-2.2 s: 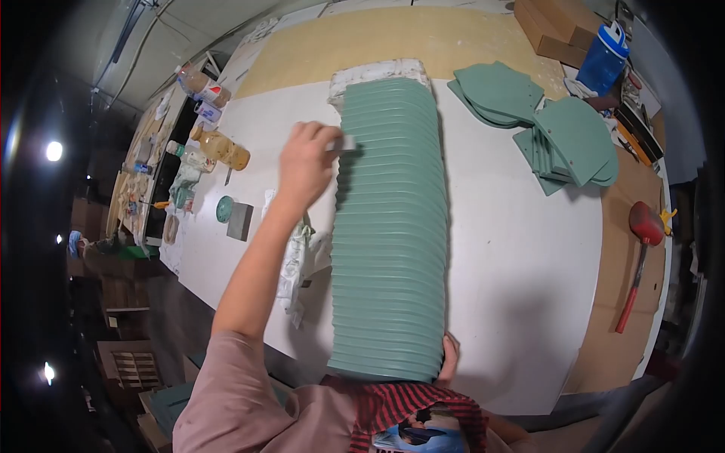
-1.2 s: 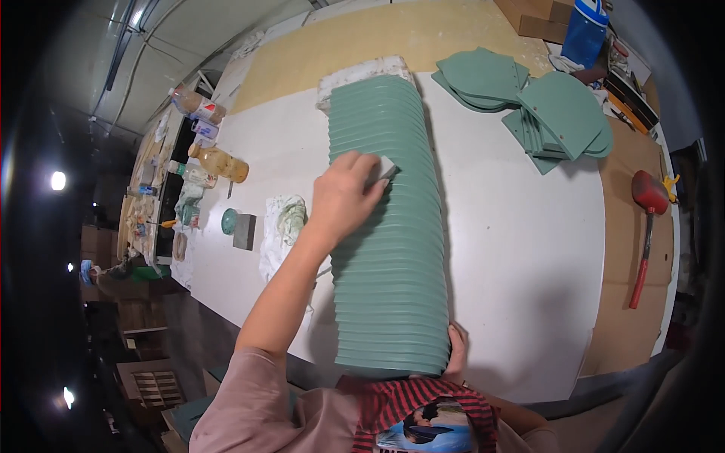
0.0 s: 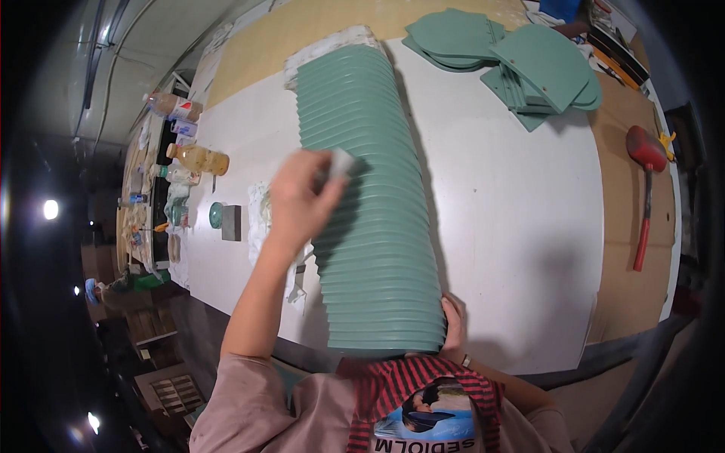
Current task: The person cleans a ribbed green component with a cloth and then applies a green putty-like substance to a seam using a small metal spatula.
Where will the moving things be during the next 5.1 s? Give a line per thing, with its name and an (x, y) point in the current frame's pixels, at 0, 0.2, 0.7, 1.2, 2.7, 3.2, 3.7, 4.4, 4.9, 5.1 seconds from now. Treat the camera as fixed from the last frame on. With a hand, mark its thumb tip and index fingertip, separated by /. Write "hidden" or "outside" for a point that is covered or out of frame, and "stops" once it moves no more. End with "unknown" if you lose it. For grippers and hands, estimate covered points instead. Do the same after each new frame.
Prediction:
long ribbed stack of green panels: (370, 195) (366, 191) (372, 191) (378, 196) (390, 195) (390, 199) (388, 200) (382, 206) stops
small gray sanding sponge: (340, 163) (292, 150) (300, 151) (313, 157) (336, 171) (296, 168) (351, 178) (301, 182) (313, 203) (333, 194)
left hand: (337, 178)/(331, 160) (295, 160)/(286, 148) (303, 166)/(297, 150) (310, 170)/(306, 155) (319, 179)/(328, 160) (296, 173)/(301, 155) (345, 192)/(338, 172) (309, 192)/(303, 180) (301, 209)/(308, 193) (321, 203)/(327, 184)
right hand: (421, 330)/(443, 299) (421, 331)/(446, 300) (409, 348)/(451, 299) (414, 348)/(454, 295) (422, 355)/(467, 296) (418, 352)/(465, 295) (417, 351)/(461, 294) stops

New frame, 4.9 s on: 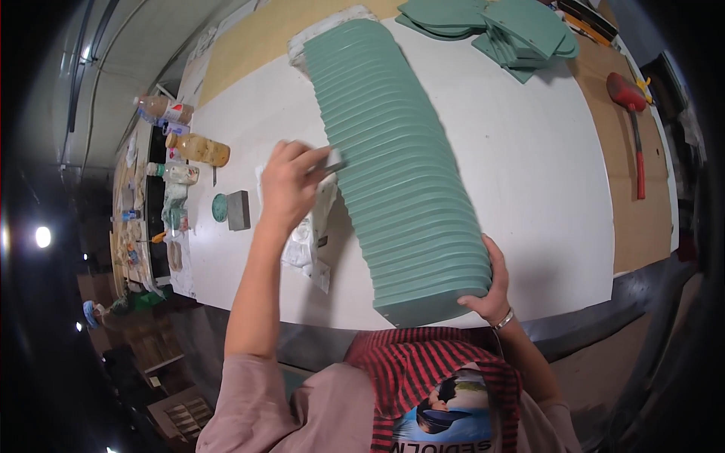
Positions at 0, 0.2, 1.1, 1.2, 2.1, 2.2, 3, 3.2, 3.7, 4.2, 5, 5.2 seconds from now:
long ribbed stack of green panels: (399, 166) (396, 166) (402, 171) (404, 171) (404, 177) (402, 177) (397, 176) (396, 178) (401, 180) (402, 183) (401, 181) (404, 170)
small gray sanding sponge: (332, 161) (355, 146) (393, 169) (362, 183) (338, 207) (305, 214) (309, 213) (410, 248) (337, 267) (391, 275) (338, 275) (310, 246)
left hand: (320, 169)/(326, 150) (342, 158)/(349, 136) (378, 181)/(389, 158) (350, 192)/(359, 172) (331, 219)/(331, 198) (303, 227)/(297, 208) (310, 217)/(304, 202) (397, 257)/(398, 243) (331, 278)/(332, 258) (375, 286)/(384, 267) (330, 288)/(333, 269) (303, 256)/(302, 238)
right hand: (454, 301)/(486, 238) (453, 302)/(483, 238) (453, 298)/(482, 236) (453, 297)/(484, 235) (449, 295)/(481, 233) (448, 296)/(481, 233) (452, 294)/(482, 230) (452, 293)/(481, 230) (451, 287)/(482, 227) (452, 288)/(480, 225) (453, 292)/(487, 228) (451, 297)/(496, 228)

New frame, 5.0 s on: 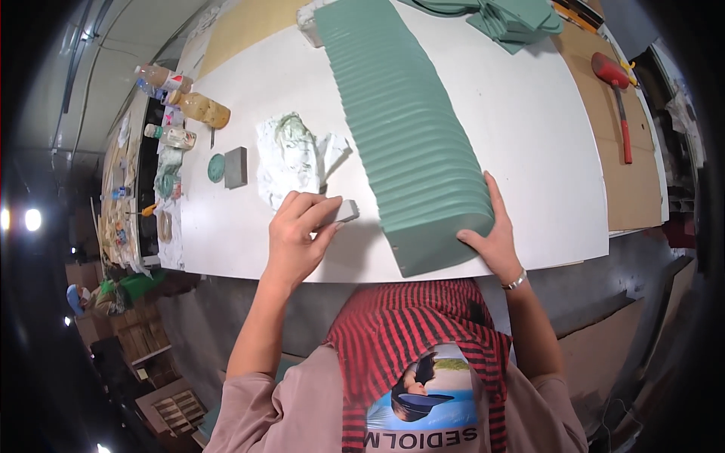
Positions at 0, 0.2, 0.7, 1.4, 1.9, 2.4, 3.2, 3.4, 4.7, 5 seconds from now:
long ribbed stack of green panels: (406, 127) (408, 118) (417, 109) (421, 107) (417, 107) stops
small gray sanding sponge: (344, 210) (316, 181) (349, 112) (340, 58) (310, 33) (323, 19) (320, 24) (332, 8) (324, 20) (326, 21)
left hand: (334, 225)/(340, 201) (307, 194)/(309, 172) (342, 124)/(346, 102) (329, 70)/(333, 53) (312, 42)/(311, 30) (318, 25)/(322, 13) (317, 25)/(323, 15) (329, 10)/outside (324, 23)/(318, 19) (322, 28)/(319, 19)
right hand: (457, 236)/(487, 174) (456, 240)/(496, 172) (455, 249)/(504, 186) (459, 259)/(507, 200) (457, 258)/(505, 198) (458, 261)/(506, 202) stops

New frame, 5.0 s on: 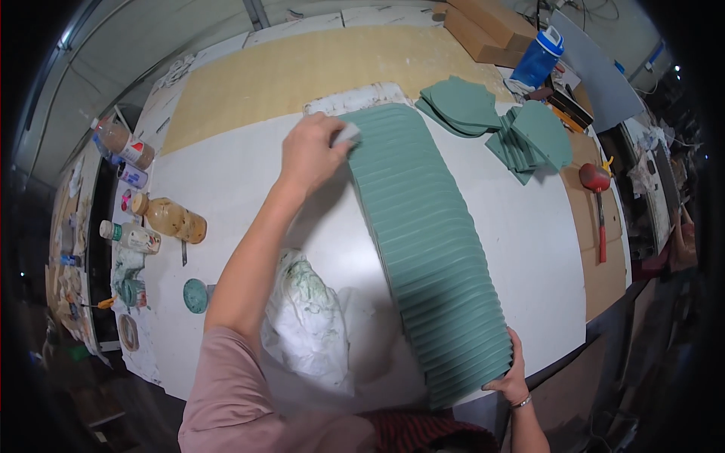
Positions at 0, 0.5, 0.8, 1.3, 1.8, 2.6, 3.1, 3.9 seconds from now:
small gray sanding sponge: (348, 135) (404, 139) (405, 140) (350, 150) (373, 164) (366, 167) (341, 191) (380, 251)
left hand: (343, 144)/(339, 129) (393, 142)/(398, 131) (395, 145)/(401, 132) (335, 160)/(345, 140) (361, 167)/(371, 150) (357, 172)/(368, 157) (329, 195)/(341, 177) (367, 250)/(380, 231)

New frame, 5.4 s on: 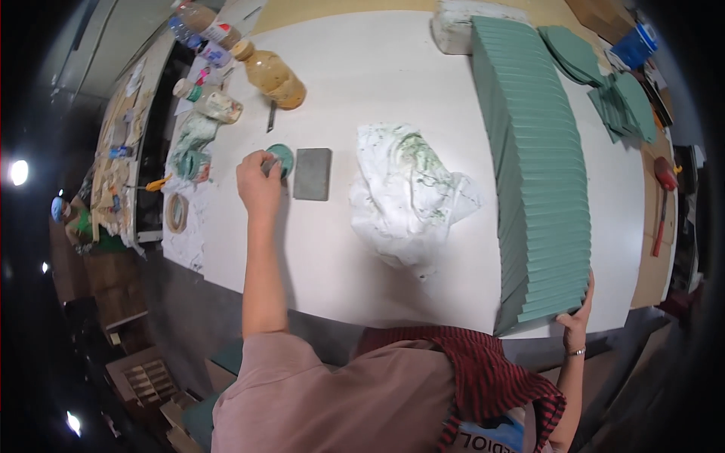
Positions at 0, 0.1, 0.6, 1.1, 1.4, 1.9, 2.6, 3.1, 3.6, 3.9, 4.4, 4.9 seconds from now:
long ribbed stack of green panels: (535, 170) (539, 175) (537, 187) (546, 196) (546, 194) (555, 200) (557, 203) (557, 201) (552, 205) (552, 204) (545, 201) (542, 192)
white cloth with green stains: (408, 195) (408, 195) (428, 196) (523, 250) (555, 265) (549, 259) (559, 217) (541, 214) (509, 295) (537, 274) (579, 203) (537, 154)
left hand: (280, 167)/(272, 159) (324, 174)/(315, 157) (395, 191)/(411, 163) (523, 286)/(535, 285) (563, 279)/(575, 271) (549, 277)/(565, 269) (564, 225)/(576, 217) (539, 237)/(556, 226) (504, 318)/(528, 302) (525, 311)/(553, 294) (572, 204)/(586, 167) (528, 171)/(537, 165)
right hand: (557, 317)/(587, 267) (556, 318)/(587, 270) (552, 311)/(583, 259) (542, 308)/(577, 248) (535, 308)/(574, 247) (534, 308)/(577, 248) (535, 308)/(577, 248) (535, 309)/(578, 248) (533, 305)/(576, 249) (533, 304)/(577, 245) (534, 306)/(575, 247) (535, 310)/(574, 250)

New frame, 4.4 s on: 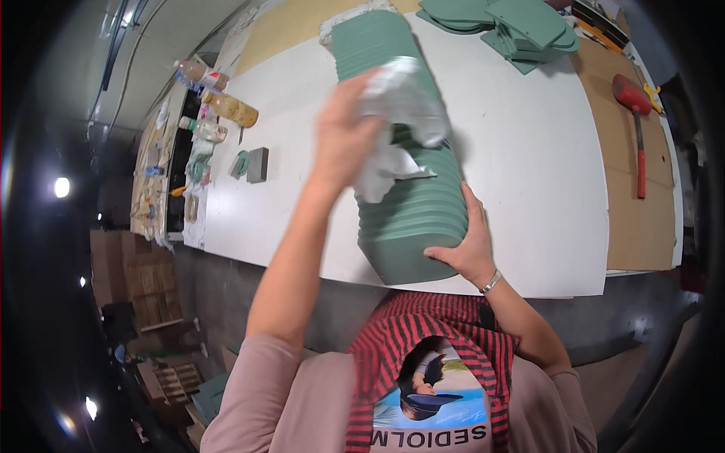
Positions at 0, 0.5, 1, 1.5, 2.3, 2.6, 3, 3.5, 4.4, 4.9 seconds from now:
long ribbed stack of green panels: (399, 142) (397, 136) (392, 127) (395, 125) (392, 119) (393, 122) (391, 122) (389, 122) stops
white cloth with green stains: (393, 125) (364, 104) (365, 73) (390, 71) (325, 57) (328, 70) (324, 62) (347, 41) (315, 39) (320, 32)
left hand: (376, 127)/(375, 91) (355, 119)/(365, 112) (367, 85)/(365, 76) (403, 78)/(405, 68) (337, 59)/(334, 50) (333, 69)/(334, 63) (339, 65)/(342, 56) (348, 44)/(356, 37) (314, 41)/(322, 35) (327, 34)/(327, 28)
right hand: (427, 252)/(467, 184) (426, 255)/(466, 187) (427, 262)/(464, 193) (424, 266)/(461, 197) (423, 269)/(461, 200) (424, 261)/(460, 204) (427, 264)/(459, 209) (430, 259)/(459, 211) (431, 255)/(457, 210) (434, 253)/(457, 212)

